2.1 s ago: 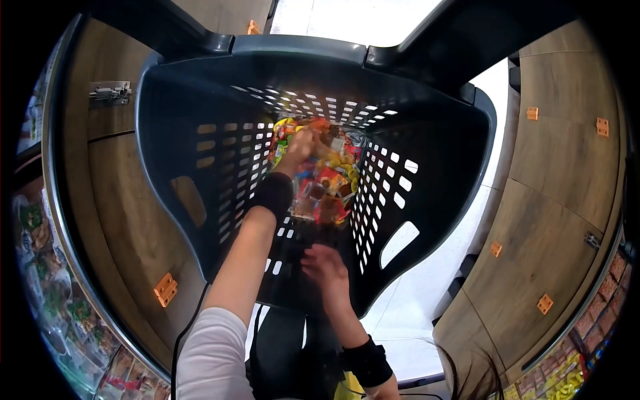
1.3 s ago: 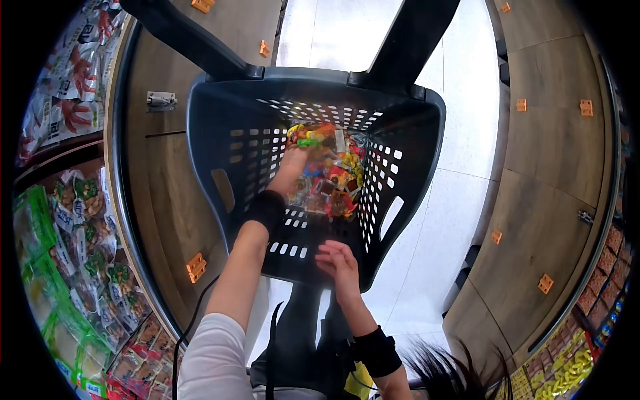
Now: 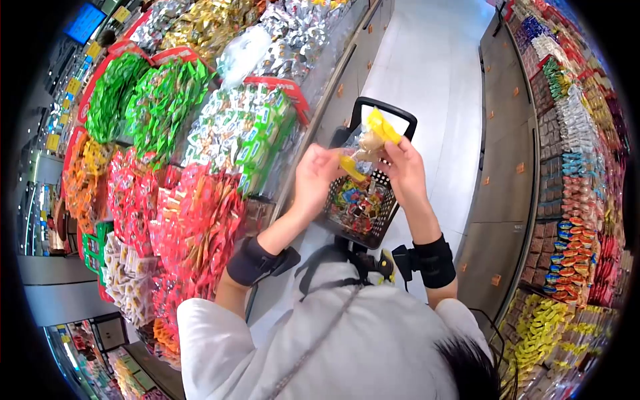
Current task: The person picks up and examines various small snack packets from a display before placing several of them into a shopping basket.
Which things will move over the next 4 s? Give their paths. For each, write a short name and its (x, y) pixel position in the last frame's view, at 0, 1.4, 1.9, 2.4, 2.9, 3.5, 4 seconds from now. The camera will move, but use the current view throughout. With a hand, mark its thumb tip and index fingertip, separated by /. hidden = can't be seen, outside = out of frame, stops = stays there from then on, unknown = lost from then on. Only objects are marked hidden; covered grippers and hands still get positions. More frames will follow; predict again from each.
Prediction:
yellow and clear snack packet: (367, 144) (284, 207) (293, 224) (284, 240) (256, 258) (217, 306) (200, 336)
left hand: (336, 155)/(334, 158) (300, 204)/(300, 216) (309, 220)/(306, 233) (293, 244)/(302, 250) (232, 261)/(247, 252) (220, 318)/(215, 308) (197, 343)/(200, 336)
right hand: (390, 142)/(381, 136) (341, 176)/(333, 170) (310, 194)/(309, 194) (298, 210)/(301, 214) (260, 229)/(262, 233) (210, 286)/(215, 288) (189, 320)/(193, 322)

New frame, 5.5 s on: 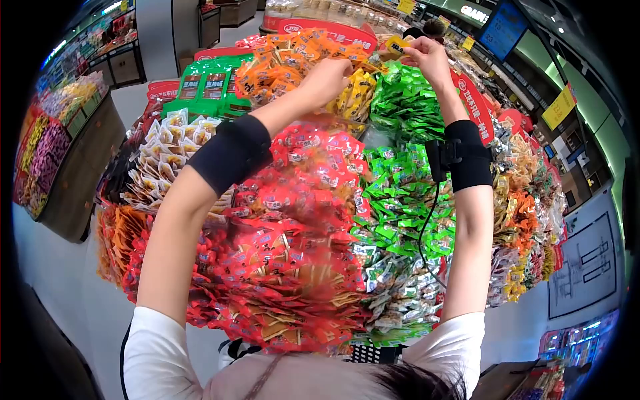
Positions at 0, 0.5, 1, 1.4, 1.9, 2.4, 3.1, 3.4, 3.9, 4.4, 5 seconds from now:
yellow and clear snack packet: (386, 51) (383, 54) (369, 73) (372, 77) (371, 75) (369, 72) (372, 72) hidden hidden hidden hidden
left hand: (347, 79)/(347, 71) (355, 71)/(354, 70) (367, 91)/(367, 90) (359, 85)/(359, 84) (355, 82)/(354, 82) (353, 83)/(352, 82) (355, 83)/(353, 83) (369, 82)/(367, 74) (276, 187)/(273, 166) (162, 258)/(162, 239) (131, 313)/(132, 304)
right hand: (403, 48)/(405, 48) (400, 50)/(401, 51) (381, 67)/(383, 67) (378, 73)/(382, 72) (380, 73)/(380, 69) (378, 72)/(373, 71) (378, 69)/(380, 63) (397, 98)/(402, 89) (411, 202)/(411, 188) (337, 297)/(338, 285) (329, 377)/(331, 369)

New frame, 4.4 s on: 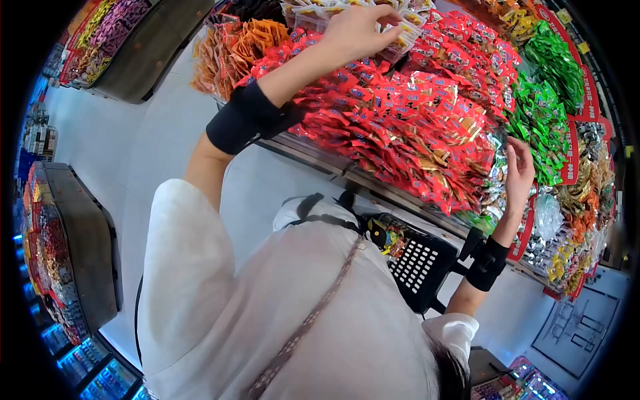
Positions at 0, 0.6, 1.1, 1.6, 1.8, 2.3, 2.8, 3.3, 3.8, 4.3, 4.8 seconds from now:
left hand: (402, 27)/(397, 17) (257, 104)/(263, 94) (288, 141)/(294, 133) (350, 240)/(357, 234) (358, 268)/(364, 262) (397, 262)/(401, 259) (408, 248)/(411, 247) (395, 253)/(400, 252) (389, 253)/(394, 251) (393, 252)/(397, 251) (395, 243)/(398, 245)
right hand: (511, 147)/(511, 139) (455, 239)/(456, 232) (413, 285)/(413, 280) (385, 330)/(385, 326) (379, 338)/(379, 334) (379, 333)/(379, 330) (382, 299)/(381, 296) (376, 286)/(376, 283) (374, 279)/(373, 277) (379, 277)/(377, 275) (381, 262)/(380, 259)

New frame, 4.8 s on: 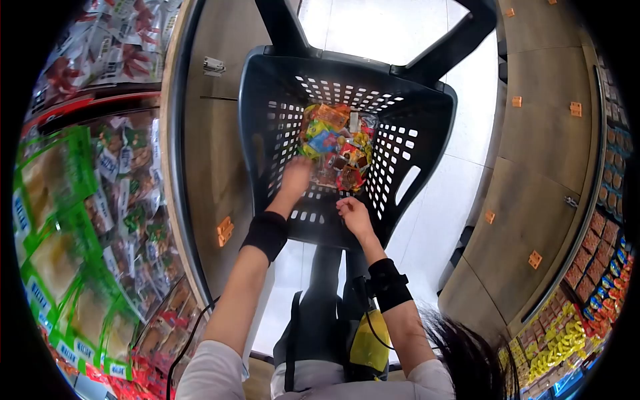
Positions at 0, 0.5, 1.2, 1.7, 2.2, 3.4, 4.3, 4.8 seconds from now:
left hand: (306, 172)/(309, 162) (311, 132)/(314, 123) (333, 112)/(335, 107) (326, 117)/(327, 111) (317, 127)/(319, 114) unknown
right hand: (341, 204)/(338, 203) (332, 185)/(331, 185) (338, 170)/(335, 167) (331, 176)/(330, 172) (336, 191)/(335, 188) unknown

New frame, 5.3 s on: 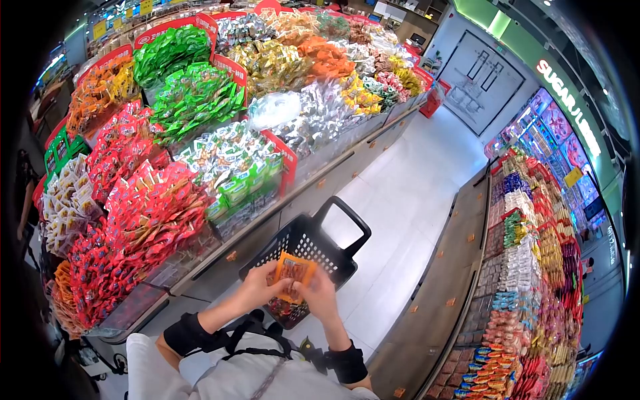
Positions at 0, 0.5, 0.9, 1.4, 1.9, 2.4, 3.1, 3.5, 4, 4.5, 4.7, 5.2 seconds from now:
orange snack packet: (293, 277) (276, 285) (255, 282) (208, 298) (144, 302) (115, 329) (131, 377) (134, 398) (113, 392) (80, 374) hidden (69, 358)
left hand: (288, 280)/(283, 273) (269, 274)/(266, 265) (243, 279)/(242, 269) (197, 296)/(196, 288) (138, 311)/(135, 306) (111, 339)/(113, 332) (128, 384)/(127, 378) outside (114, 397)/(112, 396) (81, 380)/(82, 379) unknown
right hand: (296, 283)/(303, 266) (285, 286)/(287, 277) (263, 280)/(264, 272) (215, 288)/(213, 279) (151, 295)/(150, 285) (117, 318)/(117, 312) (132, 373)/(132, 363) (134, 397)/(132, 389) (111, 387)/(109, 380) (77, 365)/(77, 362) (72, 366)/(73, 361) (69, 356)/(68, 352)

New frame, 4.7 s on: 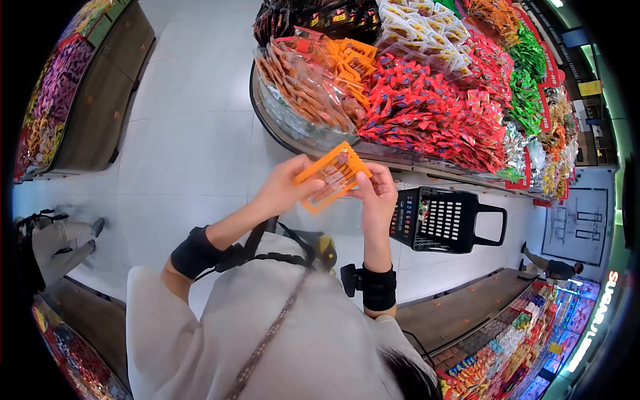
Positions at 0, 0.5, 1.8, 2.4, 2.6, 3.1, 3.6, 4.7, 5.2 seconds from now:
orange snack packet: (331, 177) (325, 145) (433, 92) (421, 73) (425, 70) (395, 42) (375, 26) (357, 40) (350, 36)
left hand: (323, 182)/(313, 180) (313, 153)/(305, 149) (361, 57)/(362, 55) (357, 59)/(356, 60) (358, 40)/(362, 40) (348, 53)/(348, 54) (345, 55)/(351, 57) (350, 39)/(353, 37) (345, 26)/(346, 24)
right hand: (362, 174)/(362, 167) (344, 149)/(346, 143) (452, 109)/(455, 109) (441, 88)/(443, 89) (445, 82)/(447, 82) (410, 44)/(413, 44) (395, 29)/(398, 28) (379, 53)/(381, 53) (379, 51)/(380, 50)

